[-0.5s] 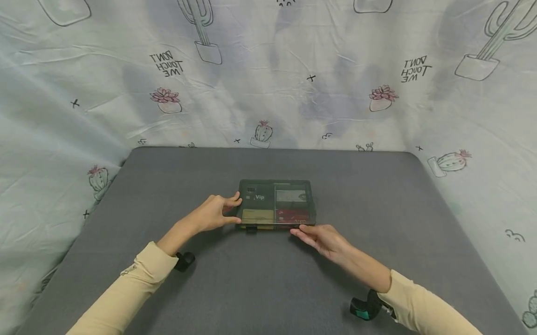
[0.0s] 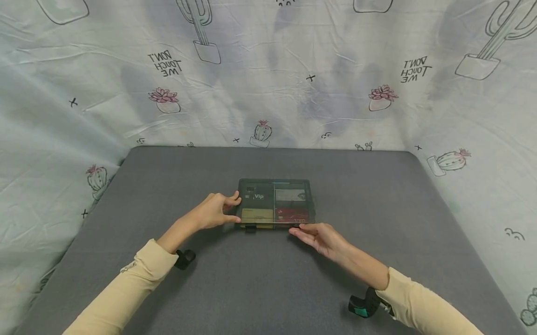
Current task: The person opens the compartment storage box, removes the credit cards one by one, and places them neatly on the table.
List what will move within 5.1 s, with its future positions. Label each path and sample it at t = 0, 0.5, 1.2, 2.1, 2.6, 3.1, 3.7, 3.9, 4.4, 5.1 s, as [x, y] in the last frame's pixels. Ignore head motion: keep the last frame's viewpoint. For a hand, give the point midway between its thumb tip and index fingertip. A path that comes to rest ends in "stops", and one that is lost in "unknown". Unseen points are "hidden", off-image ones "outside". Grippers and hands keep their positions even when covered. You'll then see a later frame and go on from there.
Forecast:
right hand: [298, 228] [298, 227] [300, 227] [265, 232] [247, 222] [247, 237] [299, 232] [312, 227] [313, 217] [315, 193]

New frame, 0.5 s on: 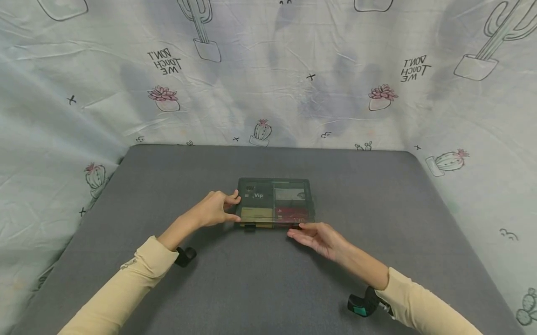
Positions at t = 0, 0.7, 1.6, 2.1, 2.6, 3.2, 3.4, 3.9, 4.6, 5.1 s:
translucent dark green storage box with hinged lid: [274, 203] [274, 202] [276, 194] [275, 196] [276, 200] [277, 200] [276, 199] [276, 199] [276, 197] [276, 189]
right hand: [298, 226] [299, 226] [264, 231] [247, 221] [246, 236] [299, 231] [312, 226] [312, 216] [315, 192] [317, 153]

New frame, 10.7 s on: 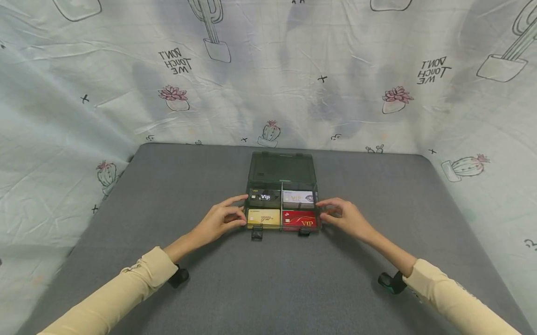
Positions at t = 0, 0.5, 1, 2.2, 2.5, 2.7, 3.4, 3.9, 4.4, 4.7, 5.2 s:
right hand: [317, 213] [313, 218] [313, 217] [308, 219] [308, 219] [308, 220] [309, 220] [310, 220] [310, 217] [309, 217] [307, 208]

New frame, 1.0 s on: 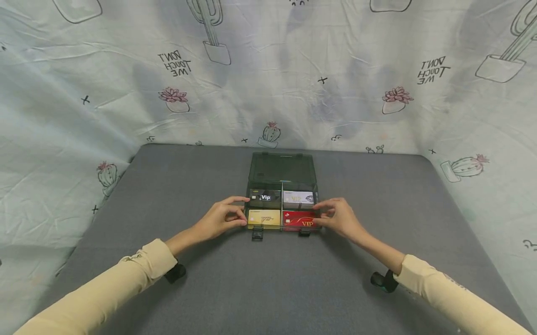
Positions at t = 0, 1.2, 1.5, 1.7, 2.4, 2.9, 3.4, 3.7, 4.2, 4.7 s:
right hand: [313, 217] [308, 220] [308, 219] [307, 220] [308, 221] [309, 220] [310, 217] [309, 217] [307, 208] [313, 205]

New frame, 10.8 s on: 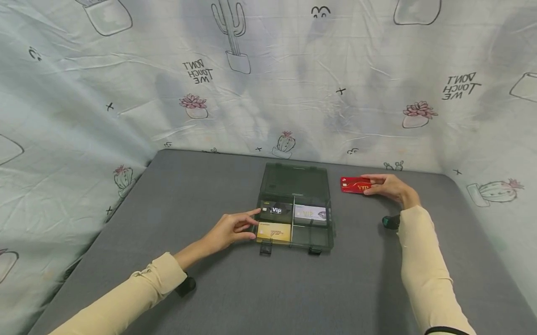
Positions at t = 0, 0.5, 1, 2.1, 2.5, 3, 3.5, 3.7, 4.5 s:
right hand: [362, 185] [361, 184] [361, 184] [362, 183] [368, 179] [358, 183] [340, 202] [333, 212] [321, 214]

